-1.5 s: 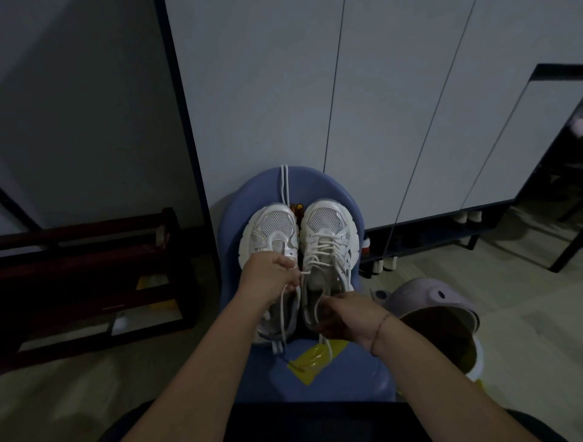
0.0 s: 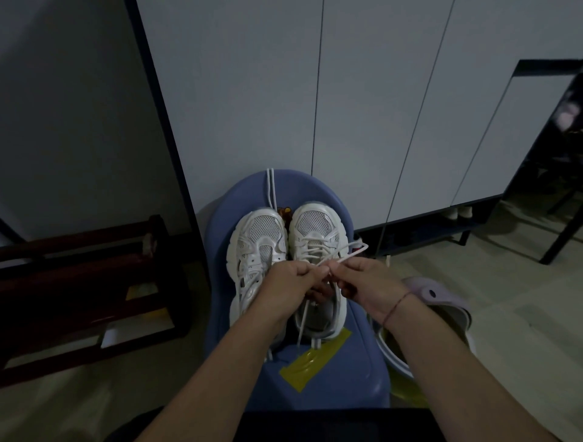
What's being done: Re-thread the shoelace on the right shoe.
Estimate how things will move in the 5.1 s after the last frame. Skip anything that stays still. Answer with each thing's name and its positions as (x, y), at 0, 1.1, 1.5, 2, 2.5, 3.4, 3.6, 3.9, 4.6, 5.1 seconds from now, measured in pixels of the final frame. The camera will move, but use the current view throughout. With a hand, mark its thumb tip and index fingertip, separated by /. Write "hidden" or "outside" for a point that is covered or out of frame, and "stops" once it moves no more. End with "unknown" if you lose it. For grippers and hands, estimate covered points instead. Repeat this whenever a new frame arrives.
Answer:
white shoelace: (324, 259) (325, 260) (324, 261) (321, 266) (322, 267) (316, 270) (315, 270) (314, 271) (295, 273) (295, 273)
left hand: (325, 266)/(331, 278) (325, 279)/(330, 281) (328, 277)/(331, 280) (329, 333)/(331, 339) (328, 279)/(333, 287) (326, 285)/(336, 294) (331, 300)/(337, 309) (329, 313)/(331, 326) (263, 244)/(244, 244) (256, 241)/(241, 242)
right hand: (326, 264)/(324, 272) (331, 270)/(334, 276) (329, 273)/(333, 275) (322, 277)/(337, 278) (323, 275)/(334, 275) (320, 275)/(332, 277) (322, 276)/(333, 280) (320, 276)/(331, 278) (265, 180)/(277, 194) (269, 176)/(271, 190)

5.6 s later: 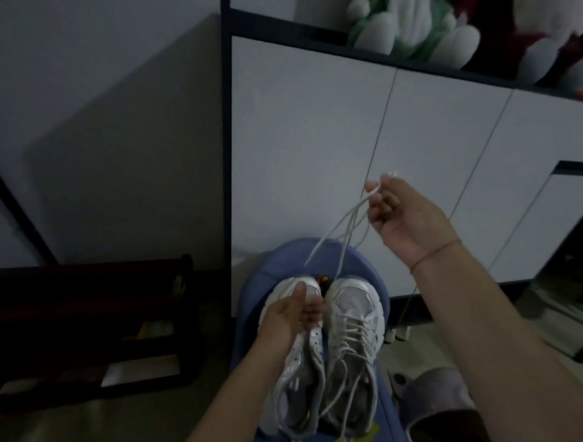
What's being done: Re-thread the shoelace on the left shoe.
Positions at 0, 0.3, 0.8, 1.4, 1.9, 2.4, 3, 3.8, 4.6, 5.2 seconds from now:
white shoelace: (353, 217) (330, 322) (291, 404) (305, 335) (289, 367) (292, 373) (292, 381) (291, 382) (293, 386) (295, 389)
white mesh sneaker: (298, 354) (296, 370) (296, 370) (296, 370) (296, 370) (303, 358) (302, 355) stops
left hand: (300, 283)/(322, 306) (327, 337)/(334, 313) (295, 314)/(304, 301) (293, 325)/(310, 326) (290, 310)/(295, 318) (309, 319)/(306, 322) (306, 329)/(313, 326) (305, 329)/(314, 326) (312, 336)/(319, 329) (313, 324)/(320, 326)
right hand: (378, 178)/(373, 184) (354, 317)/(351, 317) (318, 377)/(312, 404) (349, 281)/(338, 282) (330, 315)/(328, 320) (324, 316)/(322, 317) (333, 308)/(332, 317) (329, 303)/(328, 307) (322, 313)/(322, 317) (320, 323)/(318, 315)

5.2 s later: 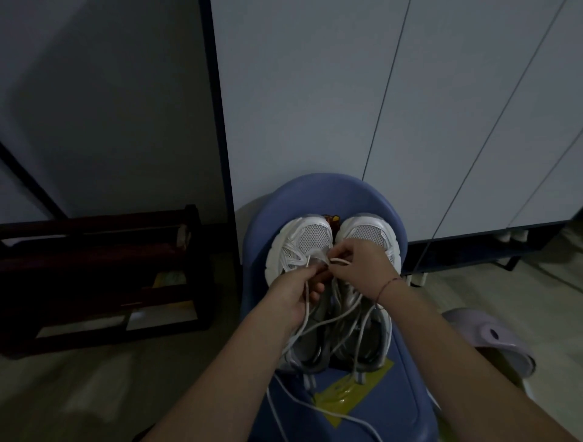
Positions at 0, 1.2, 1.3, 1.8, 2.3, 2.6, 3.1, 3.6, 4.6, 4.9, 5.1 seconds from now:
white shoelace: (303, 328) (294, 355) (294, 355) (299, 354) (296, 349) (292, 352) (305, 369) (304, 366) (291, 353) (287, 347) (284, 379)
left hand: (322, 265)/(329, 266) (329, 263)/(337, 280) (330, 262)/(335, 280) (318, 324)/(319, 330) (332, 260)/(336, 274) (329, 278)/(333, 282) (333, 287)/(339, 300) (337, 314)/(340, 331) (325, 324)/(322, 350) (330, 272)/(323, 265) (337, 283)/(333, 274)
right hand: (329, 263)/(327, 256) (333, 265)/(333, 251) (333, 266)/(333, 251) (334, 267)/(333, 249) (333, 265)/(331, 251) (332, 268)/(331, 251) (334, 268)/(331, 252) (335, 267)/(332, 252) (336, 269)/(331, 248) (346, 263)/(336, 255) (348, 272)/(347, 276)

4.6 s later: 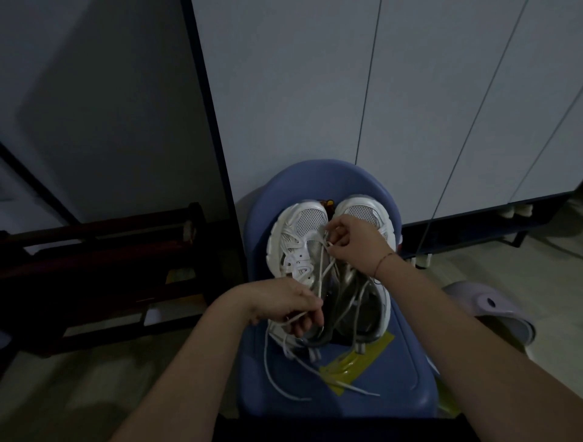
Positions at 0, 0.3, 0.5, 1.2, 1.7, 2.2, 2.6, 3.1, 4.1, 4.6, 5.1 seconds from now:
white shoelace: (291, 326) (287, 321) (287, 350) (292, 307) (286, 295) (307, 242) (315, 229) (304, 214) stops
left hand: (322, 298)/(320, 321) (323, 250)/(318, 245) (331, 261)/(328, 253) (315, 257)/(326, 268) (299, 236)/(308, 255) (297, 238)/(307, 256) (285, 238)/(296, 254) (274, 224)/(279, 221) (295, 238)/(288, 232) (289, 231)/(287, 233) (313, 245)/(289, 244)
right hand: (331, 249)/(326, 230) (338, 242)/(329, 235) (342, 250)/(340, 253) (317, 249)/(317, 254) (316, 222)/(305, 214) (361, 212)/(358, 208) (382, 196)/(377, 206) (315, 249)/(306, 259) (304, 249)/(296, 243) (308, 247)/(299, 249) (314, 247)/(304, 251)

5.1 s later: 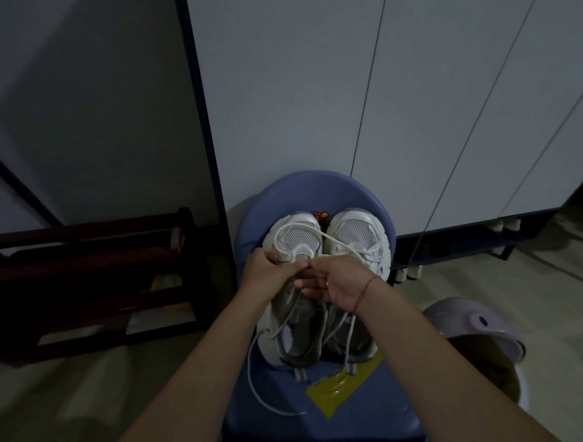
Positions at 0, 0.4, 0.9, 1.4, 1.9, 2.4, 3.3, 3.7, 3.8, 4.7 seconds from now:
white shoelace: (301, 230) (299, 233) (299, 235) (291, 293) (292, 298) (286, 299) (297, 293) (295, 289) (296, 288) (290, 303)
white mesh sneaker: (293, 292) (291, 292) (289, 293) (289, 296) (285, 303) stops
left hand: (306, 259)/(281, 256) (286, 260)/(285, 261) (283, 260)/(285, 259) (286, 260)/(286, 261) (284, 274)/(285, 276) (278, 274)/(283, 281) (284, 272)/(285, 276) (286, 270)/(286, 274) (284, 271)/(285, 274) (285, 272)/(285, 279)
right hand: (308, 262)/(297, 267) (298, 267)/(289, 268) (289, 259)/(283, 266) (304, 358)/(309, 372) (307, 289)/(297, 294) (283, 319)/(287, 327) (289, 312)/(302, 335) (297, 297)/(296, 287) (300, 292)/(298, 293) (281, 304)/(282, 314)

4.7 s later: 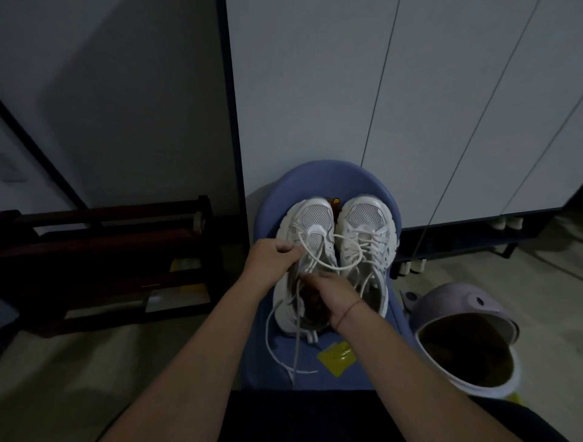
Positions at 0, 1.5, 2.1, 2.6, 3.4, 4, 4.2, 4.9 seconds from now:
white shoelace: (307, 272) (346, 284) (328, 291) (313, 296) (320, 282) (321, 275) (323, 275) (313, 305)
white mesh sneaker: (303, 265) (317, 280) (317, 280) (317, 280) (317, 280) (312, 276) (311, 274) (310, 271)
left hand: (301, 248)/(301, 254) (335, 220)/(354, 223) (337, 273)/(353, 288) (318, 308)/(328, 327) (297, 262)/(304, 293) (303, 251)/(301, 258) (311, 259)/(299, 259) (309, 284)/(302, 260)
right hand: (298, 273)/(300, 280) (355, 338)/(348, 356) (348, 264)/(330, 282) (314, 257)/(296, 271) (319, 267)/(312, 275) (325, 292)/(316, 305) (326, 294)/(318, 305) (307, 325)/(304, 346)

